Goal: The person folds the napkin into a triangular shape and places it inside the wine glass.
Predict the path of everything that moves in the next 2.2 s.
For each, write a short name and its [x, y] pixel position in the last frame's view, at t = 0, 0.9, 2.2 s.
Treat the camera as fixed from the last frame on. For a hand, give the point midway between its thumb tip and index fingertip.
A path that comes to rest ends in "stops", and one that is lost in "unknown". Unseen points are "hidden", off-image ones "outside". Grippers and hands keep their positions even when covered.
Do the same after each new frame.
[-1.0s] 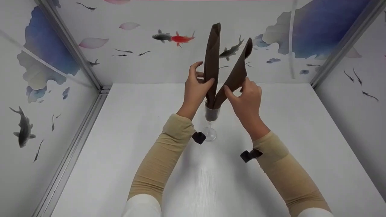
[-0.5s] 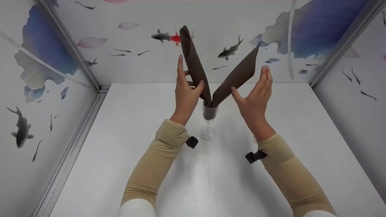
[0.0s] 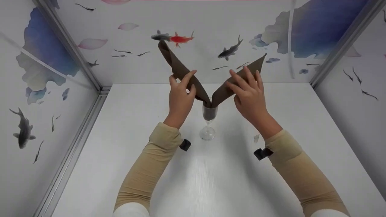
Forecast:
left hand: [198, 79] [186, 94] [182, 115]
right hand: [235, 86] [230, 100] [235, 115]

